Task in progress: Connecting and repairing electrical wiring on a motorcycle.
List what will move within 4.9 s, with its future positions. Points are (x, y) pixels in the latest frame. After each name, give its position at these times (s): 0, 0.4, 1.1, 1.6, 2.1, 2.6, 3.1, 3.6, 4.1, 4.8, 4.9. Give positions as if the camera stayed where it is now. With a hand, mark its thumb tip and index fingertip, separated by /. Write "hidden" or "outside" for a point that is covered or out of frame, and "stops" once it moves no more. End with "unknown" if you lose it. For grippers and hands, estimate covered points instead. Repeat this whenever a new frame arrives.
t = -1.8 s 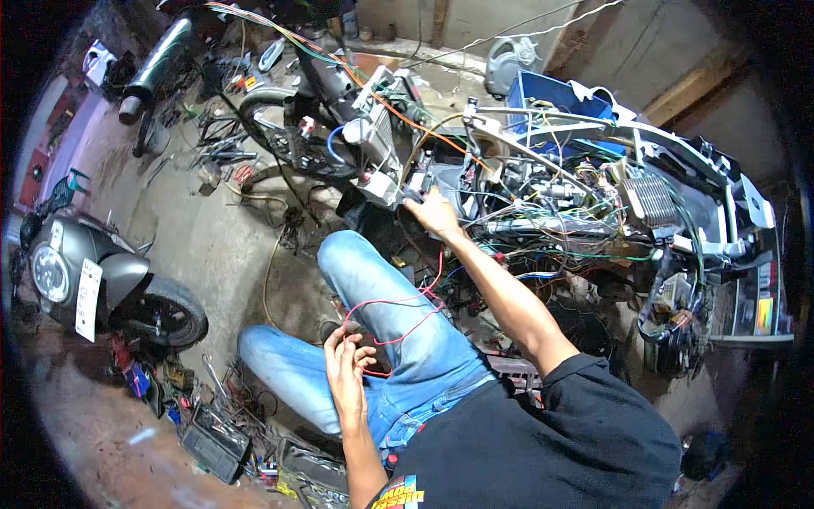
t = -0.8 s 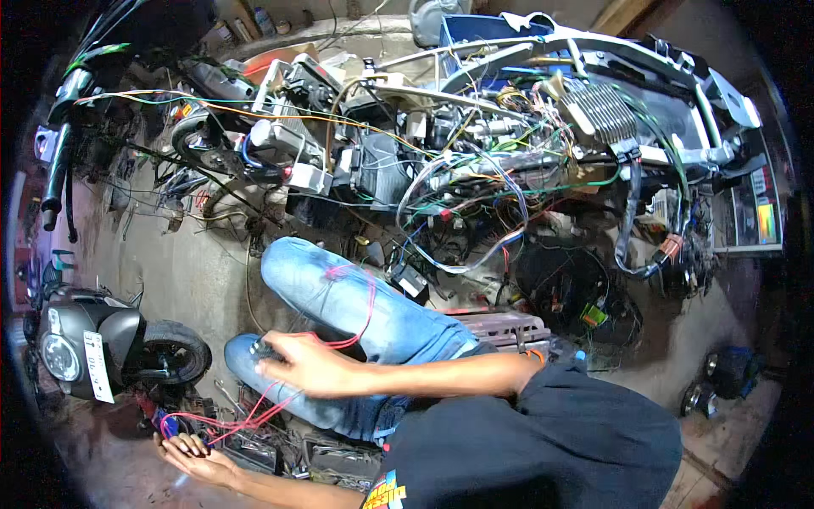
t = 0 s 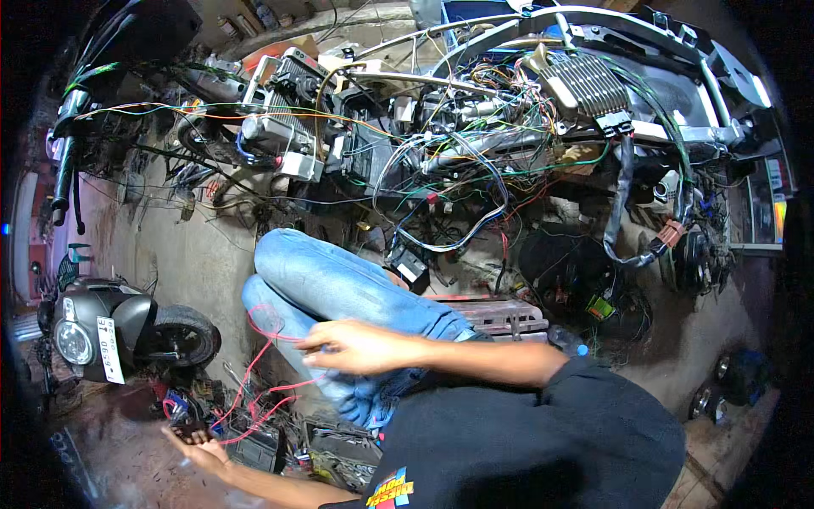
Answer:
red wire lead: (258, 375) (182, 382) hidden hidden hidden hidden hidden hidden hidden hidden hidden
thin black wire: hidden hidden (264, 208) (264, 208) (249, 236) (315, 204) (341, 208) (368, 201) (385, 186) (369, 175) (373, 170)
left hand: (165, 429)/(180, 428) (169, 378)/(179, 374) (252, 320)/(257, 319) (206, 317)/(207, 309) (246, 251)/(248, 242) (309, 213)/(317, 204) (331, 213)/(342, 211) (371, 207)/(376, 204) (394, 194)/(396, 189) (387, 180)/(388, 167) (387, 176)/(388, 164)
right hand: (314, 364)/(305, 346) (471, 308)/(470, 305) (409, 272)/(415, 255) (444, 252)/(443, 260) (485, 272)/(496, 258) (486, 312)/(492, 305) (488, 312)/(493, 305) (503, 313)/(507, 305) (516, 328)/(520, 321) (554, 316)/(554, 310) (574, 318)/(573, 311)

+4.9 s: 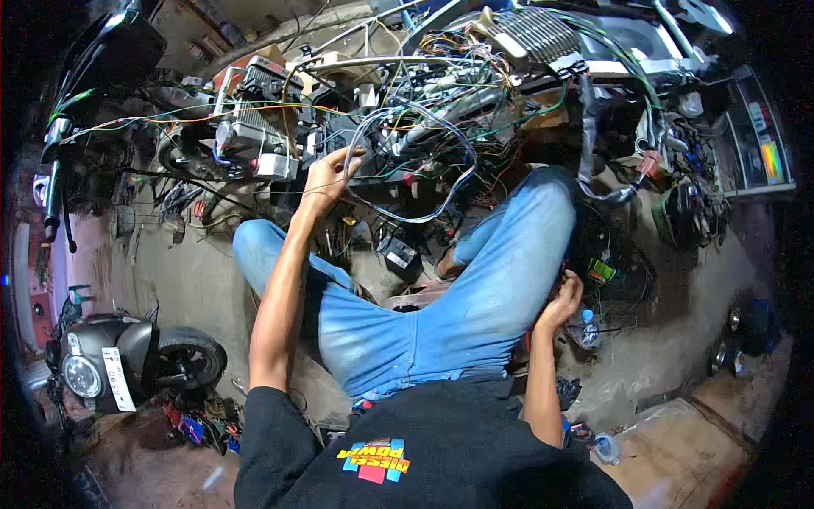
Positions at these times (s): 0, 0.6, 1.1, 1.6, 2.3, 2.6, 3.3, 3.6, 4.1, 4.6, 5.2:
looped multicolored wiring harness: (411, 163) (423, 166) (423, 166) (423, 166) (423, 166) (429, 161) (412, 147) (398, 137) (369, 144) stops
thin black wire: (346, 159) (287, 208) (260, 250) (264, 236) (350, 187) (357, 155) (388, 156) (401, 141) (397, 156) (386, 173) (374, 125)
small white stick: hidden hidden hidden hidden (420, 264) (439, 307) outside hidden hidden hidden hidden
left hand: (360, 162)/(360, 151) (290, 201)/(296, 197) (269, 224)/(275, 223) (273, 213)/(281, 214) (364, 183)/(361, 180) (360, 148)/(359, 149) (404, 102)/(418, 98) (425, 112)/(435, 99) (411, 110)/(424, 110) (395, 127)/(396, 113) (380, 113)/(378, 113)
right hand: (572, 280)/(570, 273) (425, 266)/(432, 266) (398, 235)/(400, 235) (404, 237)/(405, 236) (422, 266)/(428, 264) (464, 296)/(473, 291) outside (418, 42)/(421, 33) (424, 54)/(431, 51) (422, 52)/(429, 50) (422, 63)/(430, 62)

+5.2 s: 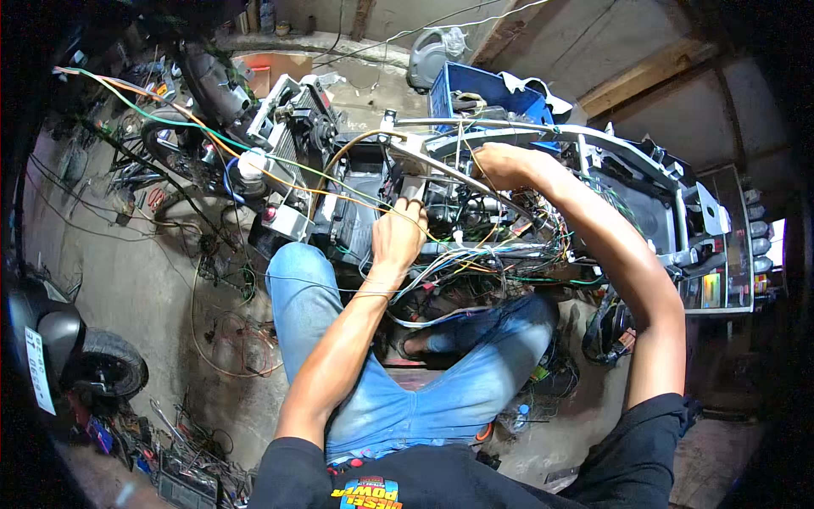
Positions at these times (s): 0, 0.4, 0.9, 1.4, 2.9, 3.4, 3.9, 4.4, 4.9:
thin black wire: (404, 216) (388, 270) (367, 278) (371, 279) (375, 261) (393, 266) (403, 265) (364, 253) (419, 242)
left hand: (424, 213)/(418, 210) (421, 221)/(420, 214) (386, 259)/(377, 255) (383, 247)/(366, 252) (397, 236)/(389, 233) (424, 231)/(415, 227) (425, 218)/(424, 216) (388, 210)/(394, 212) (443, 210)/(446, 209)
right hand: (483, 182)/(486, 181) (490, 185)/(493, 180) (473, 183)/(465, 167) (468, 176)/(476, 172) (471, 183)/(460, 177) (468, 190)/(464, 191) (469, 174)/(470, 183) (463, 169)/(470, 171) (472, 164)/(468, 158)

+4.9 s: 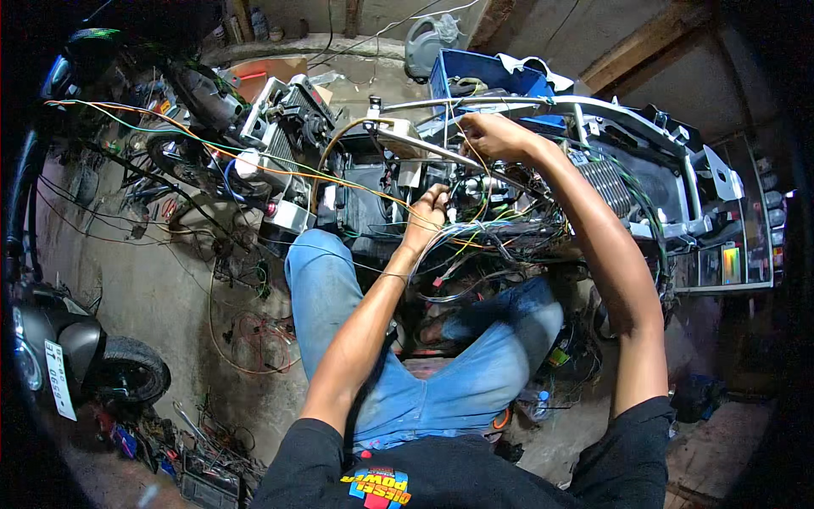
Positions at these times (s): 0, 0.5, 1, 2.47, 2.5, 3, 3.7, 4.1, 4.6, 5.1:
thin black wire: (422, 228) (433, 230) (432, 231) (430, 229) (429, 229) (427, 228) (435, 220) stops
left hand: (444, 193)/(447, 193) (464, 200)/(458, 191) (452, 200)/(452, 180) (449, 183)/(449, 184) stops
right hand: (466, 143)/(462, 138) (461, 151)/(453, 147) (465, 153)/(460, 148) (523, 267)/(514, 267) (494, 276)/(488, 276) (467, 201)/(470, 193) (472, 185)/(476, 183) stops

